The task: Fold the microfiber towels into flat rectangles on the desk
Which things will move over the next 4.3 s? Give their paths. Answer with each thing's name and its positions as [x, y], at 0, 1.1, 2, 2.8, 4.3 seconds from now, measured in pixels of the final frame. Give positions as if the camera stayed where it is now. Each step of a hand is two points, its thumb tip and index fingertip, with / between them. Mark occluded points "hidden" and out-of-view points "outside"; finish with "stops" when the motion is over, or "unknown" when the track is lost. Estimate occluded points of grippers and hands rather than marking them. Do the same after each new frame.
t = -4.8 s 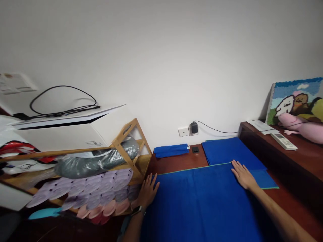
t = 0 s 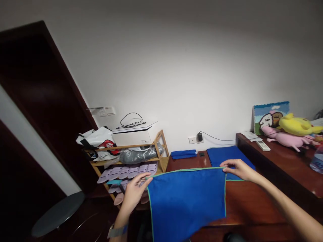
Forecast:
blue towel with green trim: [187, 200] [195, 189] [192, 199] [200, 199] [197, 193]
left hand: [151, 178]/[149, 176] [171, 163]/[171, 164] [184, 213]/[184, 209] [194, 192]/[194, 186] [185, 174]/[184, 169]
right hand: [223, 169]/[221, 169] [213, 161]/[214, 162] [204, 188]/[203, 179] [205, 180]/[207, 173] [204, 176]/[206, 169]

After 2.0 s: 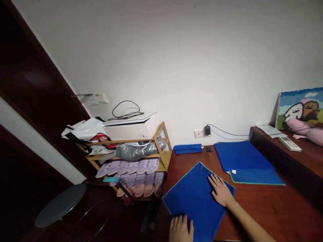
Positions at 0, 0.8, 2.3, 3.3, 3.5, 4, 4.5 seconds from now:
blue towel with green trim: [198, 200] [207, 200] [203, 193] stops
left hand: [188, 217]/[188, 211] [201, 194]/[200, 186] [189, 170]/[188, 164] [190, 187]/[187, 178] [199, 189]/[197, 179] [187, 200]/[185, 189] [208, 214]/[206, 200]
right hand: [211, 189]/[210, 178] [212, 178]/[214, 170] [211, 173]/[213, 165] [213, 181]/[213, 172] [213, 184]/[215, 175] [217, 192]/[218, 183] [216, 210]/[217, 197]

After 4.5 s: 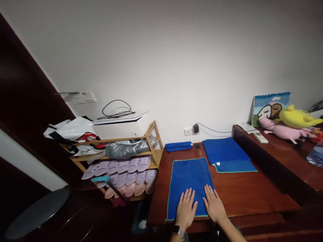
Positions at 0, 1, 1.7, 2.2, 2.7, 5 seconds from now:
blue towel with green trim: [192, 185] [194, 196] outside [234, 136] [228, 146] [231, 158]
plain blue towel: [178, 146] [178, 146] [178, 146] [178, 146] [178, 146] [172, 172]
left hand: [195, 202]/[194, 190] [167, 229]/[174, 221] [199, 201]/[199, 201] [210, 122]/[211, 123] [220, 158]/[220, 162] [180, 178]/[181, 179]
right hand: [202, 198]/[204, 187] [229, 221]/[219, 217] [312, 201]/[293, 192] [252, 116]/[249, 118] [249, 156]/[247, 156] [178, 175]/[179, 178]

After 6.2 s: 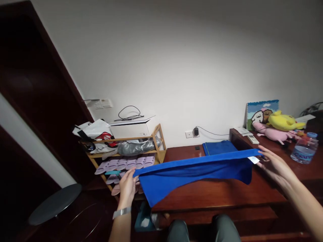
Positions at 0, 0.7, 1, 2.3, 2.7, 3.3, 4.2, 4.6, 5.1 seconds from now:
plain blue towel: [194, 171] [216, 186] [205, 186] [178, 213] [207, 173] [203, 171] [205, 184] [202, 176] [202, 176]
left hand: [134, 169]/[134, 167] [209, 149]/[209, 139] [202, 142]/[203, 142] [118, 173]/[117, 175] [155, 149]/[154, 154] [161, 180]/[159, 187] [155, 203]/[158, 200] [171, 175]/[173, 171] [172, 175]/[172, 169]
right hand: [256, 151]/[257, 146] [209, 145]/[206, 142] [205, 170]/[206, 164] unknown

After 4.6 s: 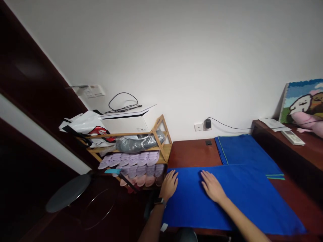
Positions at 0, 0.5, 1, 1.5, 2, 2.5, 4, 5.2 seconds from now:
left hand: [176, 178]/[178, 172] [178, 175]/[178, 167] [178, 174]/[177, 166] [178, 174]/[177, 166] [191, 175]/[191, 166] [175, 175]/[174, 168] [178, 176]/[177, 168] [182, 191]/[181, 180]
right hand: [202, 182]/[199, 173] [229, 175]/[230, 167] [239, 170]/[240, 162] [246, 174]/[245, 166] [217, 172]/[215, 163] [255, 176]/[255, 168] [206, 180]/[204, 170] [240, 192]/[238, 181]

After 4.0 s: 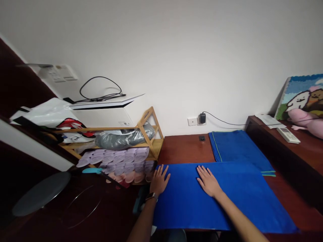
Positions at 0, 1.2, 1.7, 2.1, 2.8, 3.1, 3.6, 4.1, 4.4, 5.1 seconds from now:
plain blue towel: [217, 195] [217, 195] [217, 195] [217, 195] [217, 195] [217, 195] [210, 195] [189, 203] [177, 201] [178, 207]
left hand: [169, 174]/[168, 166] [172, 191]/[172, 180] [180, 200]/[182, 188] [164, 208]/[165, 195] [190, 209]/[192, 198] [284, 232]/[281, 224] [269, 221]/[266, 212] [169, 221]/[171, 219] [142, 229]/[145, 231] [141, 239]/[145, 239]
right hand: [198, 179]/[196, 168] [232, 190]/[230, 179] [218, 198]/[217, 184] [239, 208]/[236, 192] [254, 167]/[251, 164] [254, 168]/[250, 163] [252, 161]/[248, 160] [173, 153]/[173, 153] [154, 172]/[155, 172] [163, 171]/[159, 172]

